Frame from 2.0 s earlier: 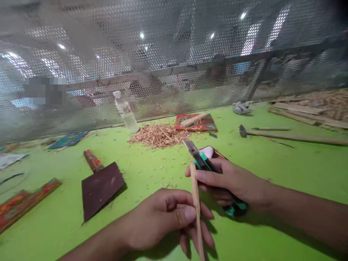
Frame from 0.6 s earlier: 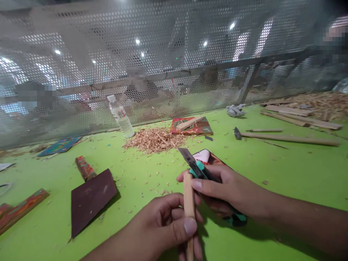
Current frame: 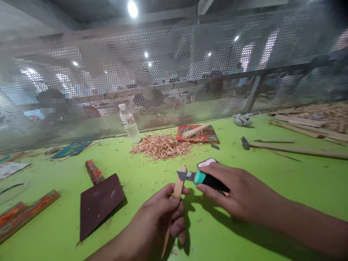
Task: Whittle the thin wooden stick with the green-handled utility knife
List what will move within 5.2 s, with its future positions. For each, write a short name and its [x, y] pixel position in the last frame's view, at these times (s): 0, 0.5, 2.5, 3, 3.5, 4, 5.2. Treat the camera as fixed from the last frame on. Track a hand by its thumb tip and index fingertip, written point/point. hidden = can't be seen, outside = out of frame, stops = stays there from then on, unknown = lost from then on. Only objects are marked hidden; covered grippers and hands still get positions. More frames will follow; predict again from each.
thin wooden stick: [174, 207] [174, 218] [199, 217] [199, 216] [194, 213] [186, 202] [185, 205]
green and black utility knife: [207, 181] [206, 182] [218, 195] [216, 193] [219, 181] [209, 187] [209, 175]
right hand: [200, 186]/[198, 183] [200, 187]/[198, 186] [201, 229]/[203, 219] [202, 229]/[202, 219] [197, 178]/[199, 189] [197, 195]/[209, 199] [200, 182]/[209, 183]

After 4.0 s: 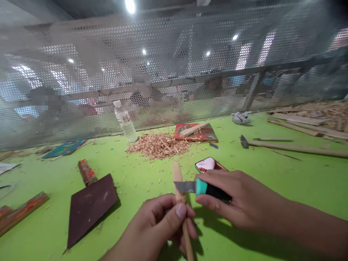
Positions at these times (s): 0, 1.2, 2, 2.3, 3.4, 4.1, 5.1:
thin wooden stick: [183, 207] [182, 209] [186, 213] [182, 207] [178, 207] [176, 207] [176, 213]
green and black utility knife: [208, 189] [208, 176] [207, 168] [209, 170] [211, 162] [203, 191] [203, 191]
left hand: [194, 204]/[194, 219] [190, 204]/[193, 223] [199, 214]/[195, 227] [193, 206]/[194, 213] [189, 205]/[189, 218] [185, 201]/[188, 215] [189, 204]/[193, 211]
right hand: [195, 199]/[208, 202] [197, 184]/[207, 184] [199, 176]/[204, 174] [199, 176]/[207, 177] [202, 165]/[209, 169] [196, 200]/[197, 192] [192, 200]/[205, 196]

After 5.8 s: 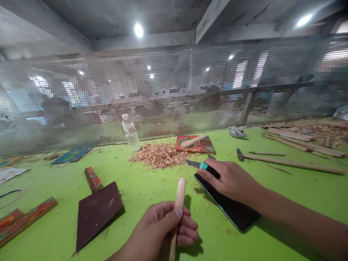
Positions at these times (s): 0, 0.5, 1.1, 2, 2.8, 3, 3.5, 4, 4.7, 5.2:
thin wooden stick: [177, 215] [178, 216] [178, 214] [184, 216] [179, 212] [181, 212] [182, 214] [181, 218] [186, 220] [185, 220]
green and black utility knife: [207, 168] [202, 194] [204, 168] [205, 172] [201, 190] [213, 159] [207, 178] [202, 203] [211, 177] [205, 208]
left hand: [188, 206]/[190, 216] [189, 206]/[192, 211] [188, 208]/[191, 215] [190, 213]/[194, 220] [188, 209]/[191, 221] [190, 213]/[193, 225] [191, 209]/[190, 218] [196, 211]/[194, 221] [196, 218]/[195, 230] [196, 217]/[197, 226]
right hand: [199, 169]/[209, 175] [193, 197]/[203, 198] [197, 168]/[206, 174] [196, 176]/[204, 181] [194, 191]/[202, 191] [202, 161]/[208, 167] [200, 182]/[206, 183] [202, 208]/[204, 207] [205, 180]/[213, 183] [206, 209]/[209, 211]

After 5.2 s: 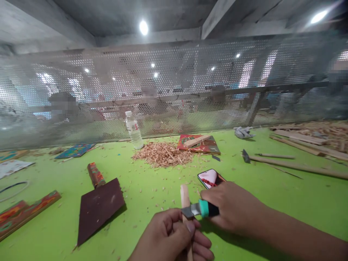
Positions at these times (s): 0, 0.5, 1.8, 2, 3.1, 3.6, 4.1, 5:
thin wooden stick: [187, 222] [186, 218] [186, 212] [176, 192] [172, 189] [169, 189] [169, 191] [171, 188]
green and black utility knife: [207, 209] [212, 184] [197, 161] [188, 164] [193, 183] [190, 172] [195, 158] [192, 175]
left hand: [199, 219]/[199, 228] [196, 217]/[197, 229] [192, 210]/[194, 218] [185, 186]/[184, 191] [185, 178]/[185, 194] [183, 174]/[181, 189] [184, 178]/[182, 192] [180, 177]/[185, 189]
right hand: [208, 210]/[211, 212] [210, 187]/[212, 189] [190, 165]/[192, 164] [185, 167]/[182, 165] [186, 189]/[196, 186] [184, 177]/[191, 174] [189, 162]/[196, 164] [187, 177]/[193, 176]

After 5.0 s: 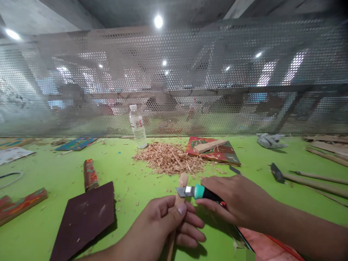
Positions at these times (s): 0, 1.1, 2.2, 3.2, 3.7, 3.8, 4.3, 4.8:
thin wooden stick: [177, 214] [181, 215] [177, 214] [174, 224] [179, 241] [179, 233] [183, 235] [182, 234]
green and black utility knife: [205, 193] [214, 161] [205, 200] [209, 195] [224, 244] [226, 232] [220, 230] [219, 235]
left hand: [192, 201]/[195, 216] [194, 208]/[194, 223] [199, 206]/[197, 215] [184, 206]/[186, 216] [192, 228]/[198, 232] [195, 236]/[197, 227] [224, 253]/[207, 240] [217, 234]/[197, 243]
right hand: [200, 197]/[206, 193] [209, 173]/[213, 175] [199, 210]/[205, 201] [204, 201]/[209, 201] [213, 252]/[214, 253] [219, 239]/[218, 240] [207, 239]/[219, 241] [205, 243]/[223, 241]

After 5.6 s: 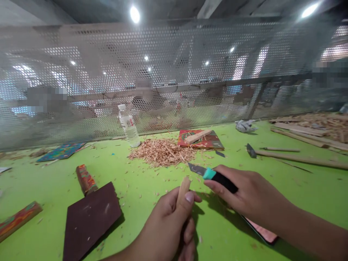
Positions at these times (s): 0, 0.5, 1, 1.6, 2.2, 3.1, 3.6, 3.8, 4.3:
thin wooden stick: [180, 207] [181, 208] [180, 204] [178, 205] [176, 203] [182, 214] [181, 206] [181, 206] [180, 203]
green and black utility knife: [215, 177] [208, 198] [209, 198] [210, 193] [206, 195] [211, 184] [211, 198] stops
left hand: [194, 185]/[199, 202] [206, 194]/[199, 206] [201, 185]/[191, 211] [205, 191]/[197, 208] [204, 188]/[196, 215] [195, 191]/[192, 204] [210, 195]/[195, 210] [214, 197]/[199, 198] [207, 189]/[190, 214]
right hand: [205, 182]/[217, 186] [200, 206]/[212, 205] [200, 204]/[211, 202] [202, 203]/[214, 201] [198, 203]/[207, 203] [202, 190]/[212, 191] [200, 208]/[217, 207] [200, 210]/[216, 209] [198, 207]/[210, 206]

